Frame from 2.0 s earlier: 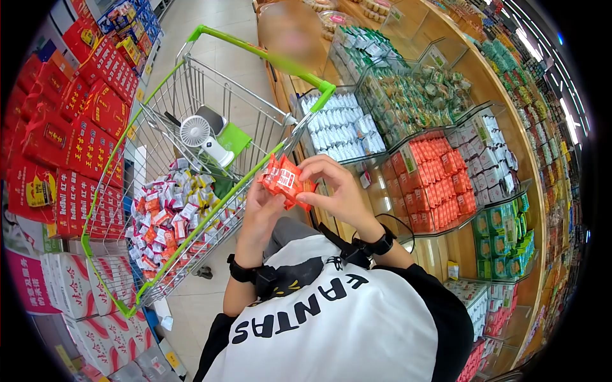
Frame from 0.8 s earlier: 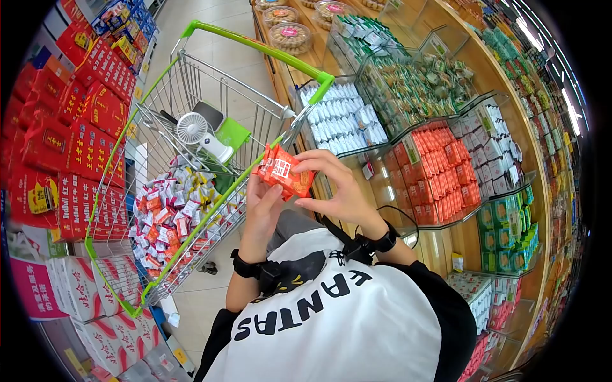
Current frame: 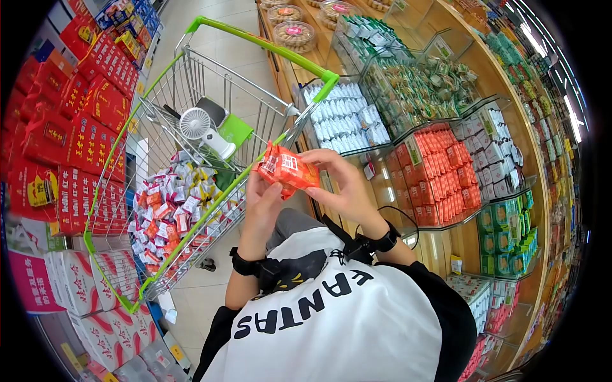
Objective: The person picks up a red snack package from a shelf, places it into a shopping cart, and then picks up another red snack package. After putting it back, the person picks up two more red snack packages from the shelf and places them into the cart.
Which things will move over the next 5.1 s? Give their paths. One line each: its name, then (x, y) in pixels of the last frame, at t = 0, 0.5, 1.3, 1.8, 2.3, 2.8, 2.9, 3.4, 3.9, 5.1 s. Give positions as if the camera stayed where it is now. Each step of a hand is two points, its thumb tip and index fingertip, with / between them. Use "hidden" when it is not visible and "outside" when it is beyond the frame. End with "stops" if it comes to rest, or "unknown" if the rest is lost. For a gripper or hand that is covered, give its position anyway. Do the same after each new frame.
bunch of red snack packages: (287, 171) (284, 167) (288, 167) (288, 171) (288, 173) (279, 171) (271, 171) (208, 190) (159, 225) (163, 233)
left hand: (279, 181)/(269, 150) (274, 178)/(270, 148) (282, 182)/(272, 152) (285, 184)/(273, 150) (285, 185)/(272, 152) (279, 187)/(272, 165) (271, 186)/(264, 165) (206, 200)/(203, 183) (157, 237)/(149, 236) (166, 242)/(159, 239)
right hand: (308, 189)/(306, 160) (316, 173)/(308, 151) (306, 183)/(307, 154) (309, 183)/(306, 159) (307, 187)/(305, 161) (290, 192)/(287, 164) (284, 192)/(278, 164) (222, 203)/(201, 184) (165, 234)/(150, 212) (162, 231)/(159, 222)

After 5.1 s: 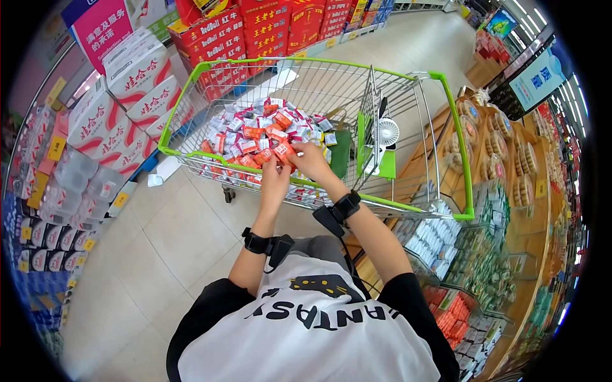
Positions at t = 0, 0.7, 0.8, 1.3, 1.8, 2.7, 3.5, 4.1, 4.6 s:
bunch of red snack packages: (284, 154) (263, 134) (258, 135) (258, 135) (258, 135) hidden hidden hidden hidden
left hand: (283, 162)/(277, 153) (256, 146)/(254, 134) (248, 147)/(244, 135) (232, 163)/(236, 159) (261, 163)/(267, 160) (398, 207)/(402, 209) unknown
right hand: (288, 153)/(291, 145) (278, 141)/(278, 122) (280, 141)/(282, 120) (291, 157)/(289, 150) (331, 187)/(326, 182) (479, 242)/(478, 233) (454, 354)/(453, 354) (458, 337)/(461, 341) (459, 325)/(464, 331)

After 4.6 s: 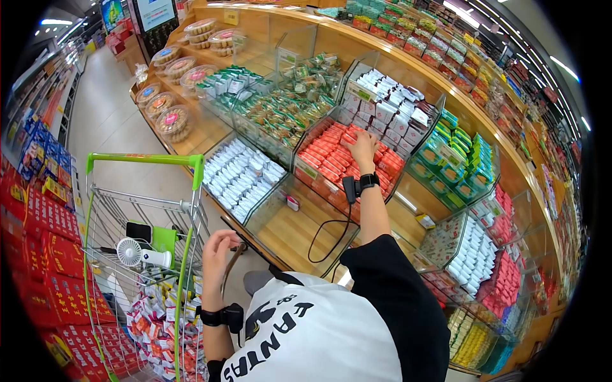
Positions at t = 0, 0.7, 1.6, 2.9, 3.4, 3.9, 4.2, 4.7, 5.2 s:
red snack package: hidden (357, 141) (332, 122) (187, 261) (183, 283) (175, 307) (175, 318) (178, 311) (176, 316)
red snack package: hidden (362, 143) (337, 122) (192, 261) (189, 281) (177, 302) (177, 313) stops
left hand: (227, 236)/(234, 232) (228, 236)/(234, 233) (233, 237)/(239, 233) (199, 273)/(183, 259) (189, 294)/(175, 284) (173, 314)/(167, 309) (175, 325)/(168, 320) (174, 318)/(165, 312) (176, 324)/(167, 318)
right hand: (345, 141)/(355, 131) (345, 143)/(353, 133) (330, 126)/(340, 114) (199, 267)/(185, 249) (194, 282)/(180, 267) (182, 304)/(168, 290) (181, 314)/(167, 303) (186, 307)/(170, 293) (183, 310)/(170, 301)

